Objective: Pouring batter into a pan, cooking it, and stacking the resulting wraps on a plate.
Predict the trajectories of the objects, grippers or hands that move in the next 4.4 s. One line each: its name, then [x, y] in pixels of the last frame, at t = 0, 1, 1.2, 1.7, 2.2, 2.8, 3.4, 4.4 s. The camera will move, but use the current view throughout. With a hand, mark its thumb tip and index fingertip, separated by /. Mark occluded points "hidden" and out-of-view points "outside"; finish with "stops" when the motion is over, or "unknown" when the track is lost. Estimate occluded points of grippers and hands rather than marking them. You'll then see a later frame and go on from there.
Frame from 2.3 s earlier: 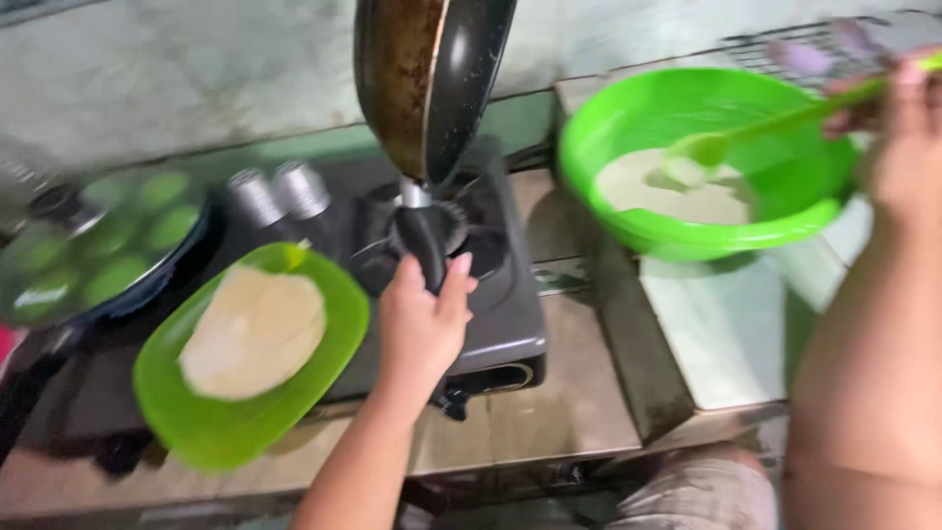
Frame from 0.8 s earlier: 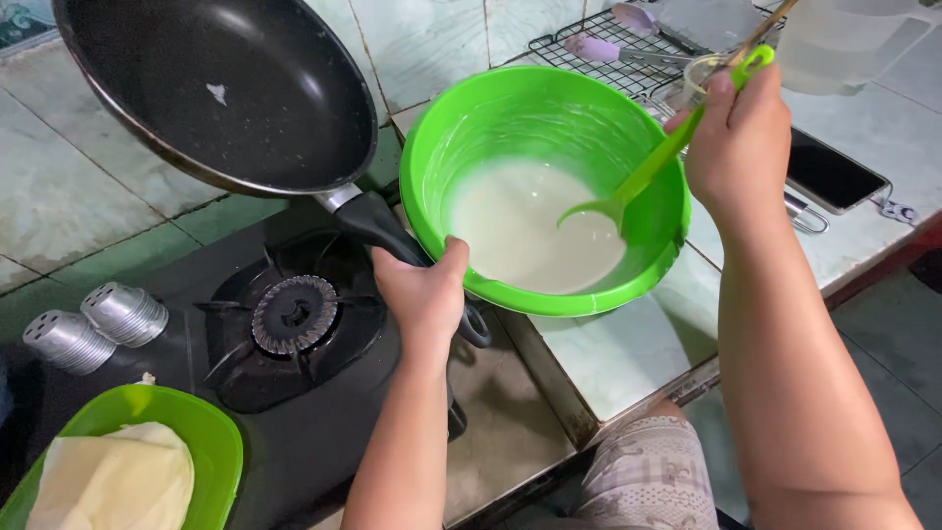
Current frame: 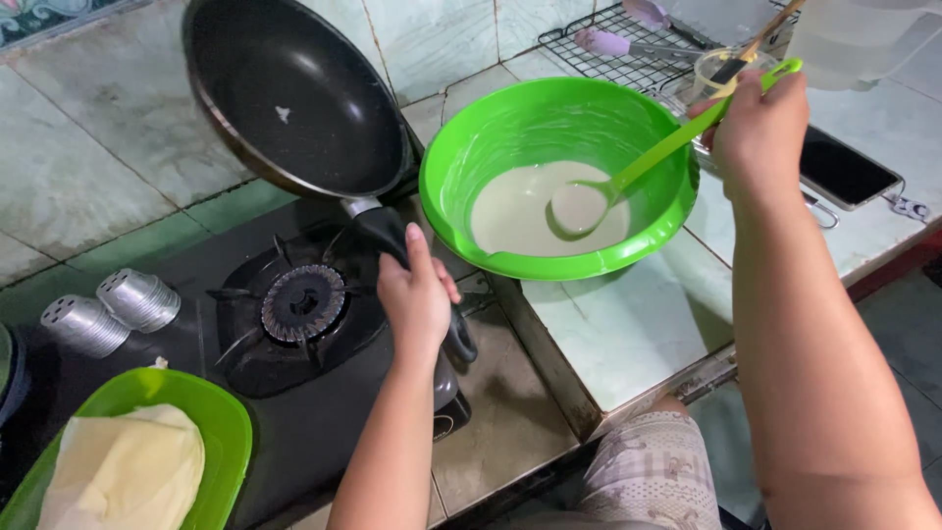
black frying pan: [299, 100] [315, 302] [331, 315] [329, 316] [332, 318] [277, 310] [232, 291] [238, 296]
green plastic ladle: [662, 152] [593, 118] [566, 126] [498, 143] [432, 161] [231, 232] [275, 218] [269, 211]
left hand: [417, 227]/[425, 258] [320, 455]/[335, 475] [325, 470]/[341, 490] [331, 469]/[344, 491] [333, 475]/[344, 499] [305, 498]/[318, 517] [241, 464]/[240, 489] [276, 420]/[286, 440]
right hand: [754, 65]/[747, 74] [696, 16]/[669, 40] unknown

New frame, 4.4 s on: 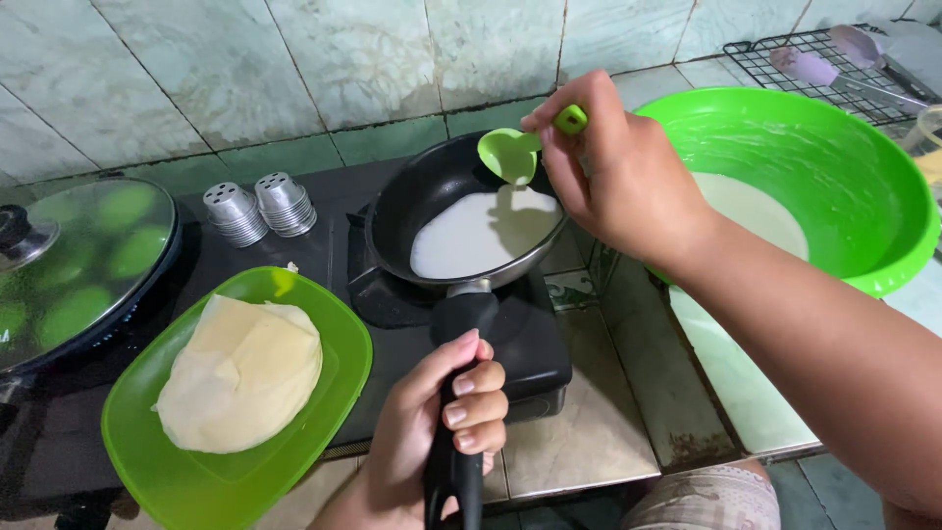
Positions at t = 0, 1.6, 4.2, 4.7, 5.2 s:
black frying pan: [468, 213] [419, 139] [401, 206] stops
green plastic ladle: [536, 140] [467, 51] [708, 223] stops
left hand: [466, 339]/[476, 360] [471, 343]/[477, 360] [275, 409]/[269, 390] [177, 367]/[194, 340] [195, 366]/[209, 343]
right hand: [548, 141]/[563, 105] outside unknown

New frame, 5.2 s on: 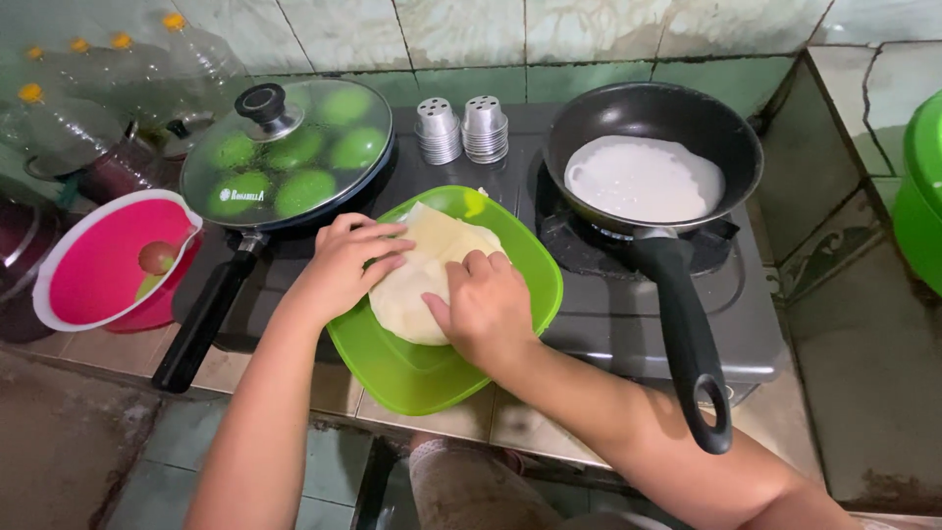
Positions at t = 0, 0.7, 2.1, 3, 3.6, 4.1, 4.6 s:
green mixing bowl of batter: [924, 191] [924, 191] [924, 191] [924, 191] [924, 191] [924, 191] outside
green square plate with stack of wraps: [442, 297] [442, 297] [433, 296] [744, 359] outside outside outside
left hand: [398, 265]/[411, 247] [398, 250]/[403, 240] [354, 347]/[350, 341] unknown
right hand: [428, 303]/[450, 278] [434, 278]/[441, 274] [513, 340]/[516, 361] outside outside outside outside

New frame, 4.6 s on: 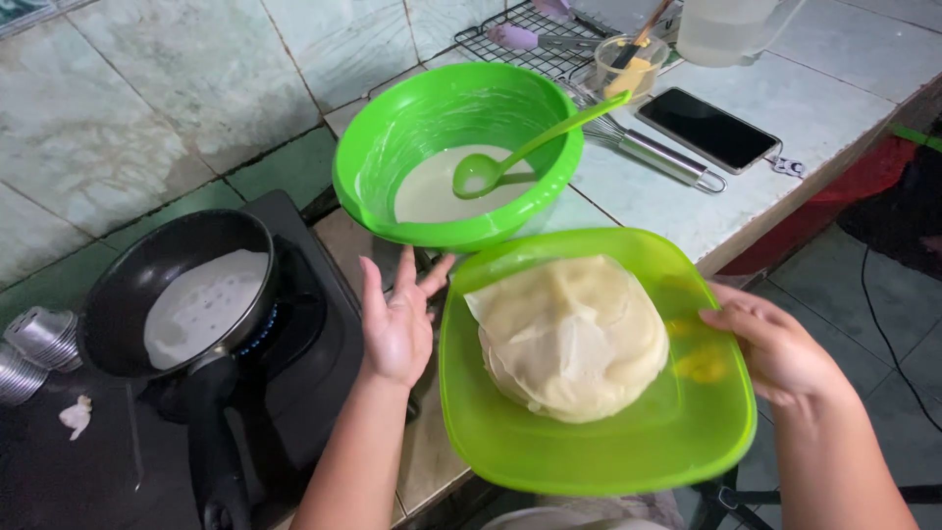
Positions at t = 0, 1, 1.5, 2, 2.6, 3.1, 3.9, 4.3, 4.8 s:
green mixing bowl of batter: [458, 156] [450, 133] stops
green square plate with stack of wraps: [595, 359] [581, 308] stops
thin pale cooked wrap: [556, 297] [556, 297] [556, 297] [547, 253] [544, 252] [540, 252] [550, 252] [560, 251] [562, 253]
left hand: [359, 262]/[420, 234] [521, 316]/[518, 283] [520, 303]/[520, 293] [514, 286]/[512, 275] [512, 266]/[509, 258] [510, 262]/[508, 254] [531, 287]/[533, 257] [524, 264]/[530, 249] [527, 291]/[532, 275]
right hand: [706, 315]/[667, 290] [606, 286]/[600, 260] [585, 287]/[587, 270] [589, 269]/[585, 259] [588, 284]/[569, 264] [569, 277]/[567, 270] [572, 265]/[567, 248] [595, 300]/[587, 262] [591, 265]/[592, 258]

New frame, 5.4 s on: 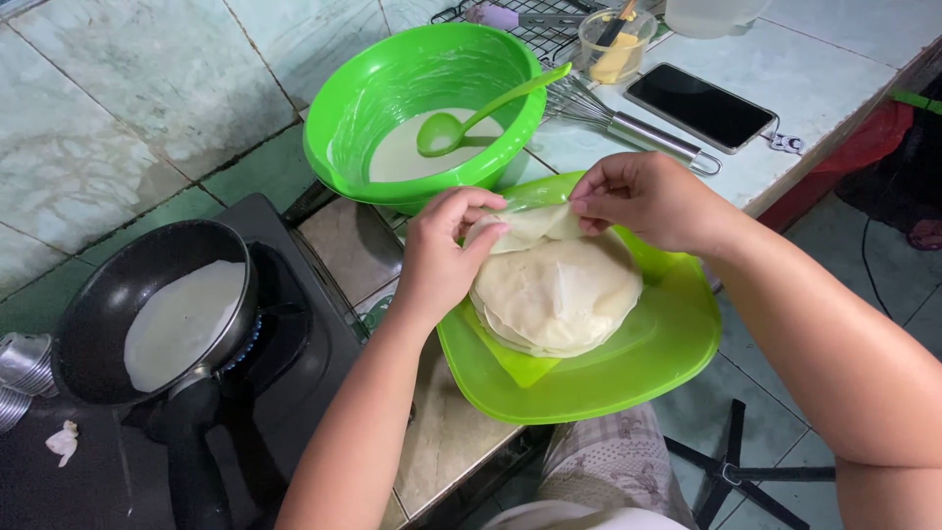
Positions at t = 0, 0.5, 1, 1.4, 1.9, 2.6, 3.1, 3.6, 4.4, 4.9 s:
thin pale cooked wrap: [533, 227] [523, 204] [533, 186] [530, 170] [564, 236] [569, 237] [545, 247] [538, 230] [595, 153] [560, 196]
left hand: [504, 228]/[497, 207] [485, 199]/[479, 188] [480, 179]/[475, 170] [495, 189]/[483, 162] [517, 221]/[511, 205] [505, 284]/[525, 252] [519, 267]/[522, 253] [487, 238]/[488, 222] [536, 114]/[537, 105] [490, 112]/[494, 106]
right hand: [582, 204]/[577, 207] [561, 163]/[557, 161] [568, 122]/[566, 115] [588, 124]/[583, 114] [609, 171]/[605, 170] [594, 165]/[595, 168] [529, 287]/[554, 235] [564, 230]/[566, 220] [642, 121]/[639, 109] [624, 115]/[605, 116]

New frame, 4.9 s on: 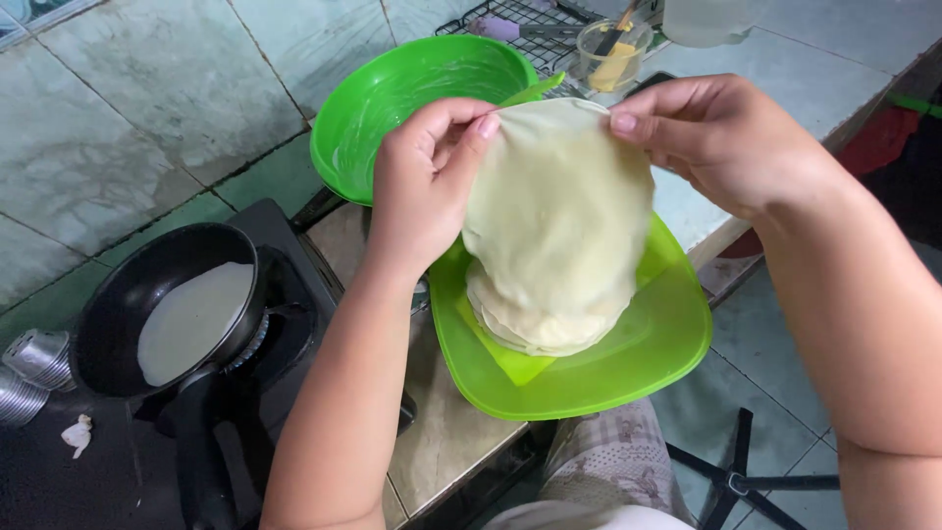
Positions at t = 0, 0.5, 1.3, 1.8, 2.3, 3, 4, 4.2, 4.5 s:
thin pale cooked wrap: [559, 206] [540, 268] [540, 268] [540, 268] [540, 268] [544, 261] [542, 252] [542, 243] [550, 247]
left hand: [492, 124]/[496, 118] [488, 351]/[488, 318] [453, 342]/[446, 300] [479, 345]/[467, 356] [479, 306]/[478, 268] [534, 309]/[518, 292] [553, 311]/[547, 305] [539, 283]/[529, 283] [529, 253]/[521, 249]
right hand: [624, 125]/[605, 127] [758, 316]/[739, 289] [720, 306]/[720, 309] [711, 306]/[716, 281] [664, 267]/[664, 249] [542, 217]/[570, 215] [556, 203]/[570, 191] [573, 280]/[554, 235] [567, 276]/[559, 236]

